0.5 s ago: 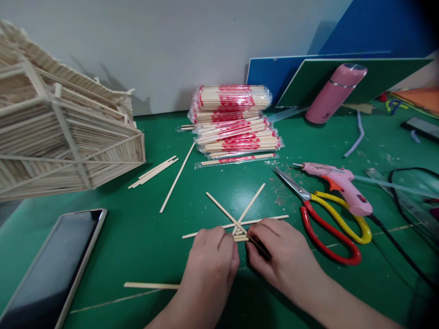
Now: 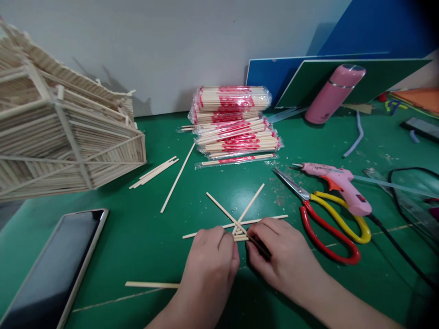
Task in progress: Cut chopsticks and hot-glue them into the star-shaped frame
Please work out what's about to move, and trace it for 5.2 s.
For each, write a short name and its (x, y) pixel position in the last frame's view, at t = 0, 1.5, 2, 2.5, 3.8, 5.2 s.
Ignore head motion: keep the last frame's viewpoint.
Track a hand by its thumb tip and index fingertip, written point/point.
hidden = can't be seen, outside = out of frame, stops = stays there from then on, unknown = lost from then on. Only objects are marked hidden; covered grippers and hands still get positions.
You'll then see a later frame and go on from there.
left hand: (230, 244)/(233, 251) (238, 243)/(237, 246) (240, 245)/(238, 247) (240, 245)/(240, 249) (228, 246)/(231, 256) (236, 249)/(242, 250)
right hand: (253, 242)/(249, 243) (265, 251)/(262, 253) (265, 251)/(262, 255) (264, 253)/(261, 256) (249, 244)/(250, 244) (265, 250)/(254, 248)

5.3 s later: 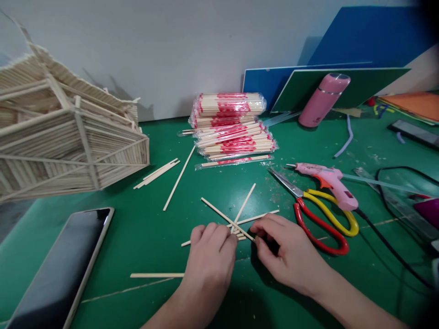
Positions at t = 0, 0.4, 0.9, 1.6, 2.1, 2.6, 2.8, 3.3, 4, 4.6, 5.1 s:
pink hot glue gun: (328, 177) (328, 177) (335, 171) (315, 242) (310, 248) (307, 250) (306, 250) stops
left hand: (234, 243)/(240, 244) (233, 242)/(239, 244) (232, 244)/(237, 247) (233, 255)/(237, 248) (231, 256)/(235, 250) (231, 255)/(237, 246) (231, 256)/(234, 249) (231, 255)/(232, 251) stops
right hand: (264, 238)/(254, 235) (344, 196)/(350, 189) (338, 185)/(344, 191) (318, 281)/(308, 263) (316, 287)/(297, 247) (319, 291)/(300, 254) (317, 292)/(301, 258) (317, 295)/(301, 262) (315, 295)/(298, 262) (318, 293)/(301, 261) (318, 290)/(302, 259)

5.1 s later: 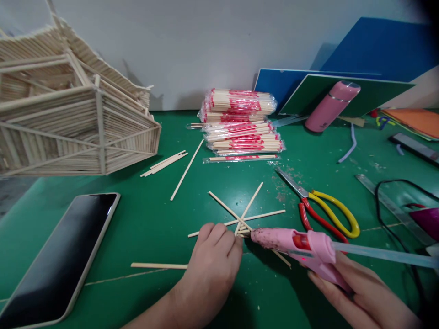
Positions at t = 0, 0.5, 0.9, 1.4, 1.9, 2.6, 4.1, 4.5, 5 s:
pink hot glue gun: (307, 247) (307, 246) (313, 246) (324, 230) (338, 179) (315, 176) stops
right hand: (319, 285)/(304, 256) (320, 287)/(307, 258) (323, 289)/(308, 255) (330, 273)/(321, 238) (348, 207)/(349, 191) (325, 188)/(334, 173) (257, 235)/(255, 237) stops

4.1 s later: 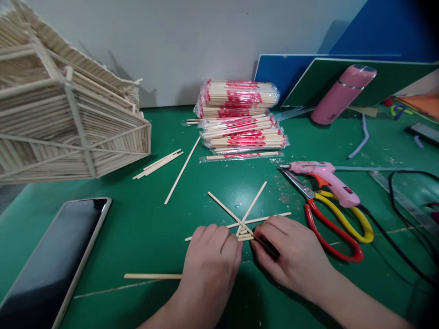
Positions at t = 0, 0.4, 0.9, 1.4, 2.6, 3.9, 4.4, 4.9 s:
left hand: (236, 241)/(234, 255) (239, 243)/(241, 244) (238, 246)/(241, 244) (236, 243)/(239, 241) (238, 241)/(237, 253) (237, 242)/(239, 245) (242, 243)/(244, 236) (238, 242)/(243, 233)

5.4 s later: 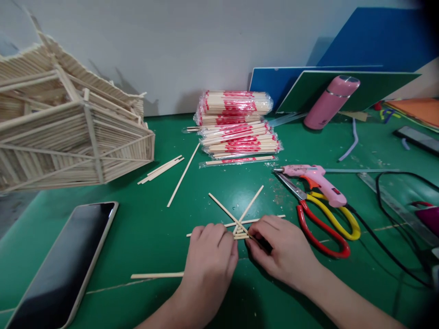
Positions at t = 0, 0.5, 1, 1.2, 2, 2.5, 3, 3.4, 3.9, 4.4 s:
left hand: (233, 240)/(233, 250) (234, 240)/(233, 253) (234, 240)/(233, 252) (232, 241)/(235, 244) (233, 239)/(235, 247) (234, 240)/(234, 245) (212, 294)/(221, 290) (238, 320)/outside (238, 316)/(235, 328) (251, 323)/(241, 321)
right hand: (252, 239)/(252, 240) (251, 238)/(251, 241) (251, 239)/(250, 241) (253, 242)/(251, 239) (251, 239)/(251, 241) (252, 240)/(251, 240) (272, 235)/(265, 233) (254, 325)/(224, 316) (254, 311)/(236, 313) (258, 303)/(248, 319)

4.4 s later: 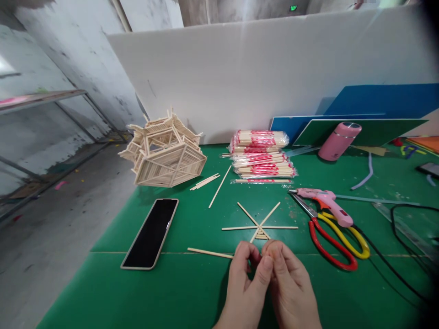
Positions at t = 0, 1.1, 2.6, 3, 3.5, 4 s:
loose wooden chopstick: (210, 253) (218, 254) (238, 271) (259, 258) (241, 266) (234, 266)
left hand: (269, 256)/(262, 267) (216, 263)/(221, 253) (260, 270)/(264, 274) (252, 256)/(258, 255) (248, 244)/(243, 253) (242, 242)/(239, 253)
right hand: (273, 251)/(267, 263) (329, 253)/(336, 234) (275, 272)/(268, 275) (286, 257)/(278, 251) (280, 246)/(281, 253) (275, 247)/(275, 254)

